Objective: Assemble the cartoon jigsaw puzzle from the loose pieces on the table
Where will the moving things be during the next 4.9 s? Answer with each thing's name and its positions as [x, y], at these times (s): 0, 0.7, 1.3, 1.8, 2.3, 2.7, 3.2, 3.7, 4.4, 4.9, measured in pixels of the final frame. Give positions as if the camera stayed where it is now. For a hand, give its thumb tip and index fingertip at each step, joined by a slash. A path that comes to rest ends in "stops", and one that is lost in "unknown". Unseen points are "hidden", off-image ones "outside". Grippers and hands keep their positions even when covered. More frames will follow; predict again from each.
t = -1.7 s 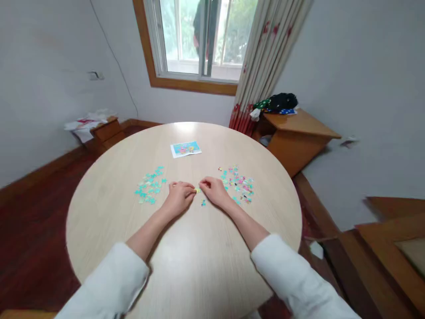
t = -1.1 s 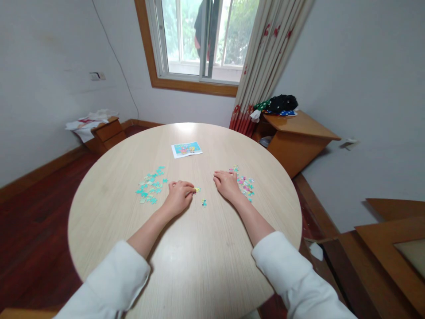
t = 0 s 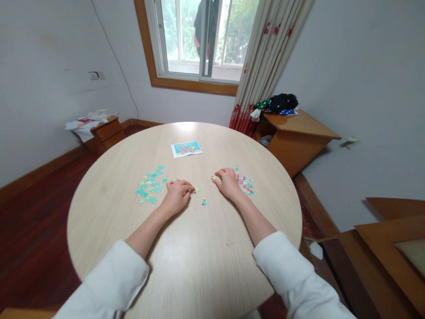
yellow and dark puzzle piece: [213, 177] [211, 179] [195, 195] stops
teal puzzle piece with dark spot: [204, 202] [204, 202] [204, 202] [204, 202] [204, 202] [204, 202] [204, 202] [204, 202] [204, 193] [203, 194]
right hand: [214, 179]/[214, 176] [213, 180]/[212, 180] [193, 197]/[196, 196] [193, 195]/[196, 197] [195, 195]/[195, 197] [196, 195]/[196, 197] [204, 201]/[206, 199] [205, 208]/[204, 201] [205, 196]/[204, 195] [205, 195]/[203, 193]

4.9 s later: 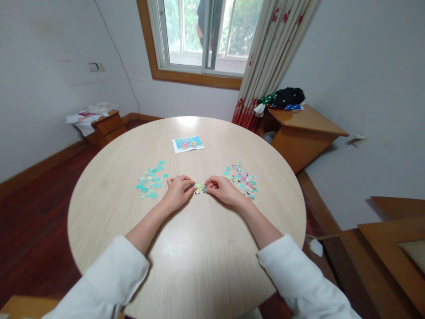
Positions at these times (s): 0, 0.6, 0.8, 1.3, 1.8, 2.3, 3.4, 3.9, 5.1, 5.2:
left hand: [195, 187]/[196, 188] [196, 188]/[197, 188] [197, 188]/[197, 188] [197, 189]/[197, 188] [197, 189]/[198, 189] [196, 189]/[199, 190] [193, 192]/[202, 195] [185, 190]/[194, 192] [191, 189]/[191, 193] [191, 189]/[191, 194]
right hand: [206, 191]/[204, 189] [205, 191]/[204, 190] [204, 191]/[203, 191] [203, 192]/[202, 192] [204, 190]/[203, 192] [202, 190]/[203, 192] [234, 174]/[230, 174] [241, 173]/[237, 173] [247, 171]/[242, 171] [245, 169]/[242, 166]

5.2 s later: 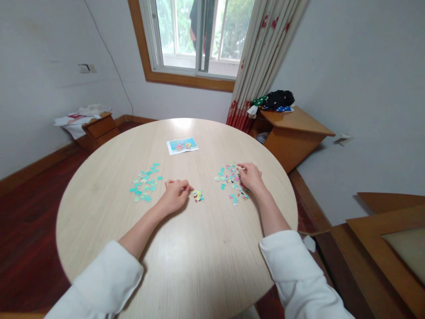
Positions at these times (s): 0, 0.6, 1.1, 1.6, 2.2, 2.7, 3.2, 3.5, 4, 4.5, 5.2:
left hand: [186, 191]/[187, 195] [186, 190]/[187, 195] [186, 190]/[187, 196] [184, 188]/[186, 194] [184, 191]/[184, 192] [187, 190]/[186, 192] [184, 192]/[182, 195] [183, 192]/[179, 193] [187, 189]/[184, 193] [187, 188]/[182, 193] [182, 187]/[178, 192]
right hand: [239, 170]/[236, 166] [236, 169]/[235, 173] [235, 170]/[235, 170] [235, 171]/[234, 171] [242, 177]/[245, 179] [249, 193]/[252, 190] [243, 188]/[244, 185] [242, 187]/[243, 185] [242, 188]/[246, 185] [242, 188]/[246, 186] [239, 188]/[243, 187]

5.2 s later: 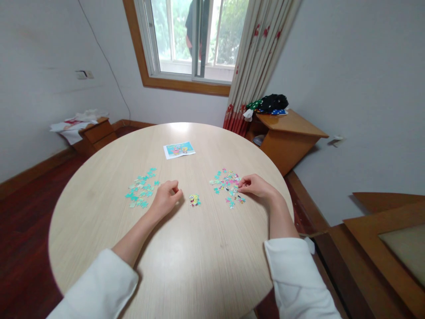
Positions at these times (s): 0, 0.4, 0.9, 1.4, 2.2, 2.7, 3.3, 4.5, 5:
teal and yellow puzzle piece: hidden hidden [237, 180] [209, 182] [192, 191] [191, 194] [191, 197] hidden [186, 203]
left hand: [179, 191]/[175, 197] [181, 190]/[177, 196] [182, 190]/[180, 195] [186, 191]/[187, 190] [193, 199]/[194, 192] [191, 198]/[194, 195] [187, 195]/[187, 197] [193, 205]/[192, 199] [189, 201]/[188, 197]
right hand: [236, 191]/[239, 190] [236, 189]/[238, 188] [235, 184]/[237, 180] [207, 184]/[207, 183] [191, 192]/[193, 191] [191, 194]/[192, 192] [195, 193]/[192, 193] [192, 204]/[194, 205] [196, 197]/[191, 197]

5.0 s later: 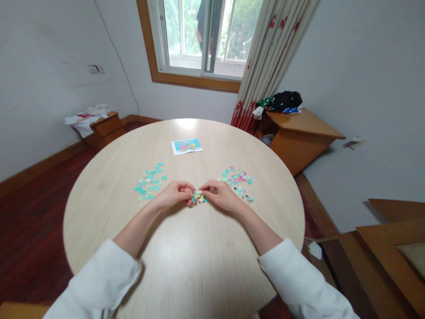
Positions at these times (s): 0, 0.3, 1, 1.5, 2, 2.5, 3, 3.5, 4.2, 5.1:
left hand: [196, 198]/[195, 194] [194, 199]/[192, 198] [197, 200]/[195, 197] [196, 201]/[195, 200] [196, 199]/[194, 199] [195, 199]/[194, 200] [193, 199]/[194, 202] [195, 195]/[192, 198] [193, 190]/[189, 194] [186, 193]/[184, 194]
right hand: [202, 193]/[198, 193] [203, 200]/[198, 198] [202, 200]/[197, 198] [202, 200]/[197, 198] [202, 200]/[197, 198] [202, 200]/[197, 198] [202, 200]/[197, 198] [211, 185]/[207, 183] [228, 187]/[227, 185] [239, 172]/[235, 171]

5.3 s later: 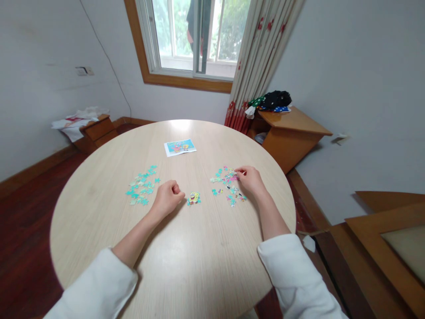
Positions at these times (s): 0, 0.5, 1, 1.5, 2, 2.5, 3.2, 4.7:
left hand: [179, 195]/[176, 195] [179, 190]/[177, 192] [179, 193]/[176, 194] [180, 193]/[177, 194] [181, 192]/[178, 194] [184, 191]/[178, 196] [183, 191]/[178, 195] [174, 181]/[166, 187]
right hand: [238, 173]/[234, 172] [245, 174]/[240, 173] [244, 174]/[238, 174] [237, 178]/[236, 178] [241, 172]/[241, 174] [243, 171]/[249, 174] [242, 172]/[245, 174] [241, 167]/[252, 174]

